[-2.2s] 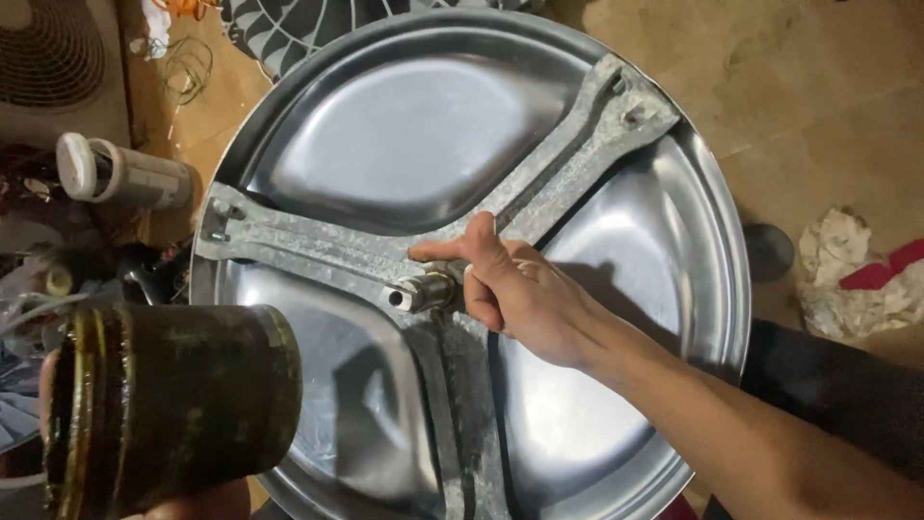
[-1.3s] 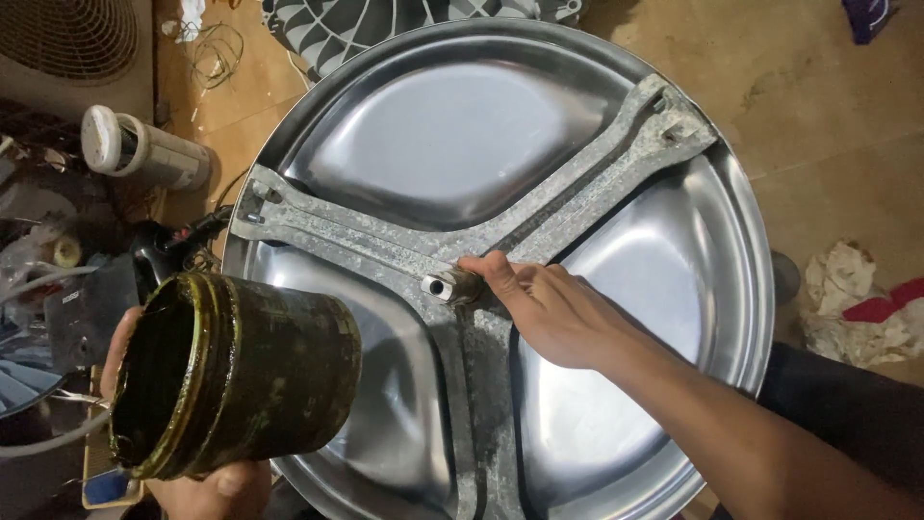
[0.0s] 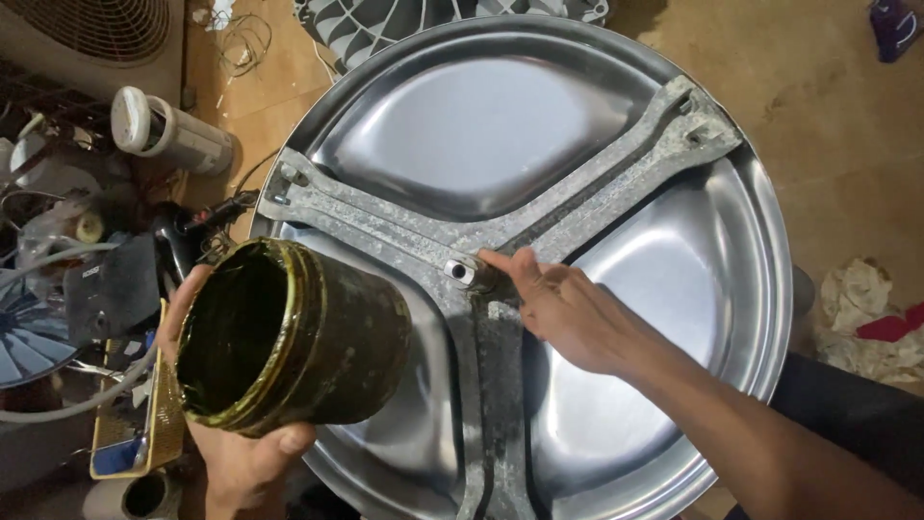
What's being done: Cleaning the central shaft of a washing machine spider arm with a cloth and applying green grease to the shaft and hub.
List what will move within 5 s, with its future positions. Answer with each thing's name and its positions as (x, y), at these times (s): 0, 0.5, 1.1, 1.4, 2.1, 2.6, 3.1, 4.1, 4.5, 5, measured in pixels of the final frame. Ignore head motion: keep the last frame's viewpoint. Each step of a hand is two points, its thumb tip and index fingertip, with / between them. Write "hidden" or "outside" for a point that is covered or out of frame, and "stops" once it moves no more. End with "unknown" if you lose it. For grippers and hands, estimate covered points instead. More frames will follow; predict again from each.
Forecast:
open jar of green grease: (293, 338) (289, 341) (293, 340) (293, 342) (300, 340) (302, 338) (224, 342) outside (319, 496) (365, 495)
grease-coated applicator stick: hidden hidden hidden hidden (310, 313) (314, 315) (222, 314) hidden hidden hidden
left hand: (302, 423)/(197, 271) (298, 423)/(199, 271) (308, 423)/(205, 269) (307, 424)/(205, 274) (320, 422)/(217, 270) (333, 427)/(221, 271) (287, 401)/(122, 305) (359, 500)/outside outside/(185, 471) outside/(267, 453)
right hand: (522, 256)/(481, 257) (545, 235)/(468, 251) (492, 336)/(497, 269) (501, 339)/(483, 248) (452, 353)/(471, 253) (458, 390)/(487, 264) (622, 257)/(653, 154) outside/(468, 470) outside/(443, 487) outside/(376, 492)

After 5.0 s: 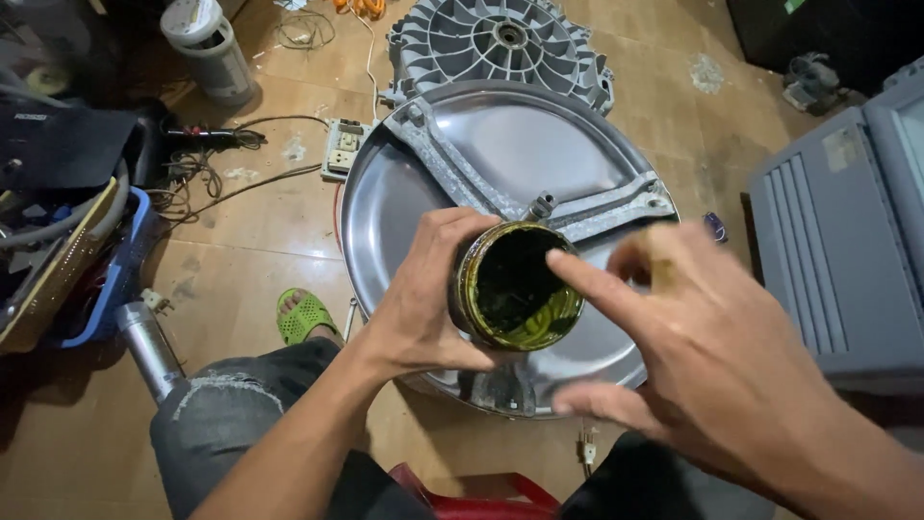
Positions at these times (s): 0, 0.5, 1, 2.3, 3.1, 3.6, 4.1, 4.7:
open jar of green grease: (515, 286) (539, 339) (559, 363) (542, 348) (544, 345) (536, 330) (530, 321) (525, 313)
grease-coated applicator stick: hidden hidden hidden (562, 355) (636, 334) (616, 322) (606, 320) (599, 297)
left hand: (512, 351)/(498, 222) (522, 428)/(515, 255) (531, 437)/(537, 293) (530, 415)/(534, 292) (519, 414)/(527, 284) (517, 399)/(519, 271) (514, 391)/(512, 264) (511, 381)/(508, 263)
right hand: (555, 401)/(563, 263) (705, 485)/(694, 253) (689, 432)/(655, 359) (604, 363)/(607, 336) (721, 335)/(705, 327) (681, 319)/(658, 340) (665, 340)/(647, 354) (646, 331)/(640, 324)

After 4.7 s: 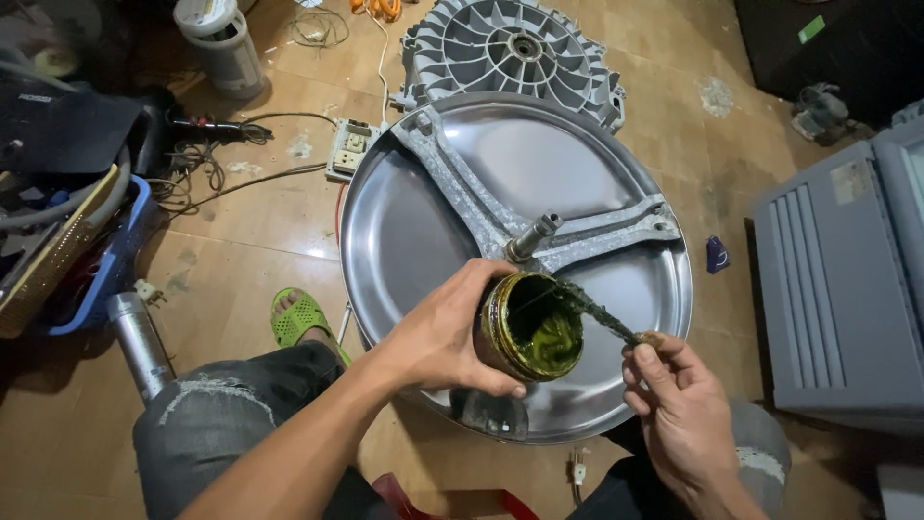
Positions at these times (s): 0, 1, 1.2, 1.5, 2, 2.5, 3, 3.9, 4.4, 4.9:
open jar of green grease: (528, 325) (520, 317) (521, 317) (521, 319) (521, 314) (520, 301) (515, 307) (519, 296) (543, 246) (539, 251)
grease-coated applicator stick: (599, 313) (562, 254) (582, 254) (589, 233) (582, 252) (626, 268) (563, 195) (616, 230) (605, 246) (549, 244)
left hand: (512, 393)/(514, 274) (519, 378)/(494, 276) (521, 377)/(496, 275) (521, 378)/(497, 276) (520, 376)/(497, 275) (516, 362)/(494, 264) (515, 367)/(492, 268) (510, 345)/(487, 245) (531, 300)/(507, 193) (531, 306)/(509, 190)
right hand: (644, 350)/(638, 342) (595, 271)/(607, 270) (617, 268)/(629, 270) (614, 250)/(621, 251) (616, 275)/(623, 272) (668, 307)/(666, 305) (599, 195)/(603, 186) (662, 237)/(661, 229) (673, 268)/(673, 251) (604, 268)/(589, 231)

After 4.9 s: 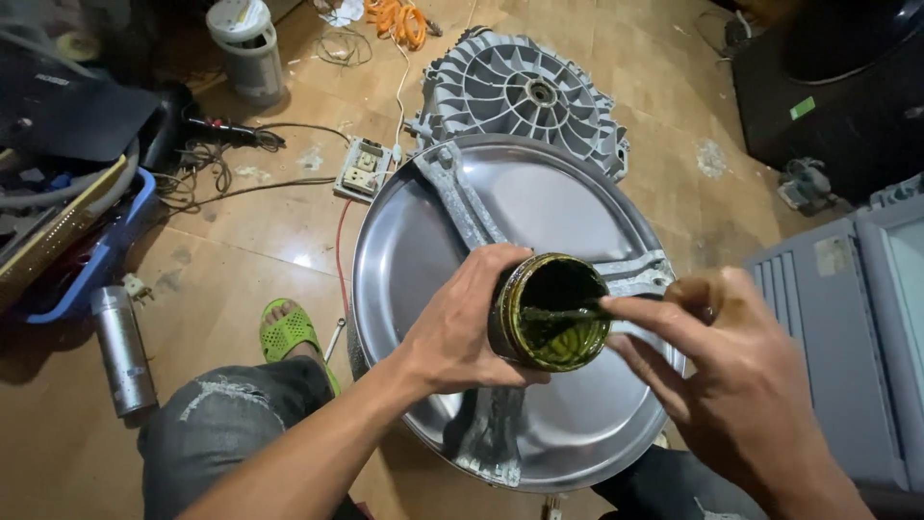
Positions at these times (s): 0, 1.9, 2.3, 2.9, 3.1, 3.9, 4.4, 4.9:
open jar of green grease: (549, 312) (268, 275) (236, 295) stops
left hand: (539, 373)/(533, 255) (190, 397)/(164, 390) unknown
right hand: (620, 346)/(609, 307) (607, 243)/(552, 303) (618, 244)/(533, 274) (577, 269)/(510, 308) (601, 280)/(533, 315) (568, 267)/(505, 317) (626, 313)/(552, 332) (583, 355)/(544, 329)

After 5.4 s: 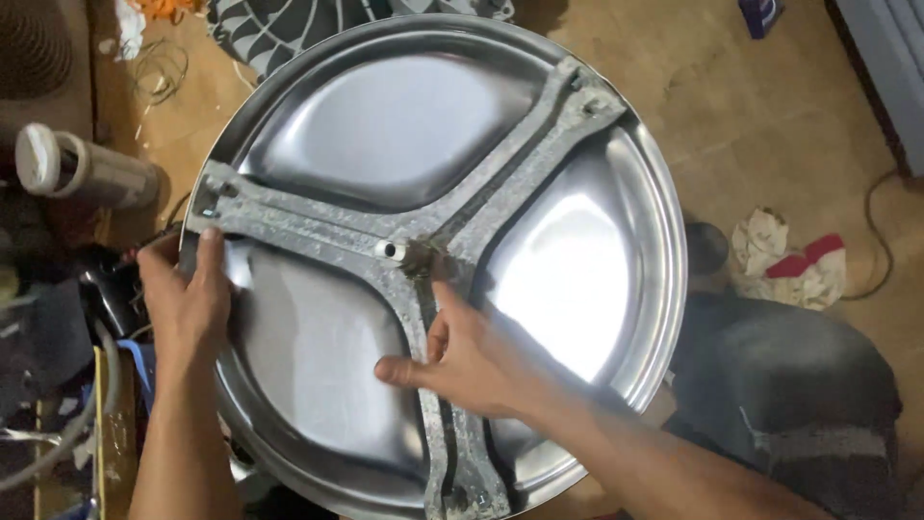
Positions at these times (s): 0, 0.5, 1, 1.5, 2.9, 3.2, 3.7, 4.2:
right hand: (384, 368)/(435, 332) (381, 385)/(445, 244) (383, 330)/(453, 252) (397, 324)/(382, 334) (272, 338)/(404, 266) (286, 307)/(399, 265) (302, 319)/(398, 256) (395, 374)/(402, 279)

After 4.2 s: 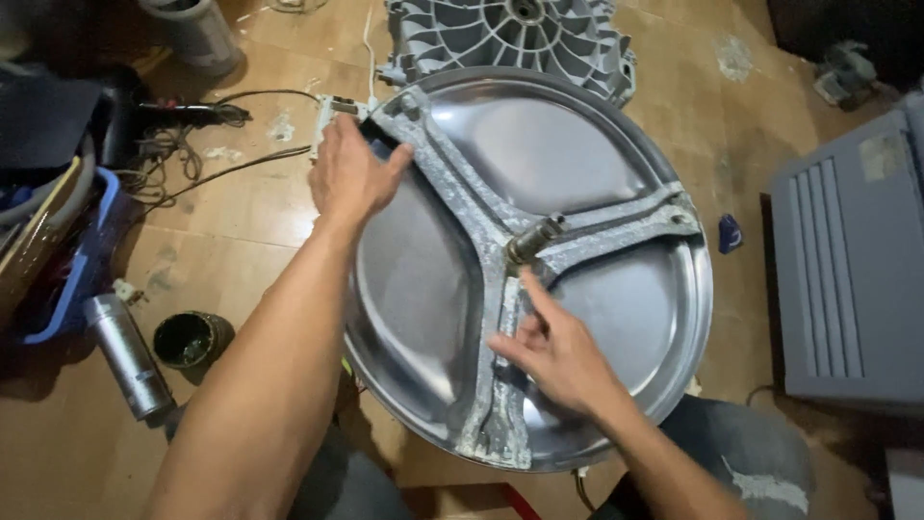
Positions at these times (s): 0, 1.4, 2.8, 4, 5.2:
right hand: (501, 332)/(530, 270) (538, 280)/(524, 222) (583, 279)/(522, 229) (529, 237)/(549, 245) (567, 306)/(550, 248)

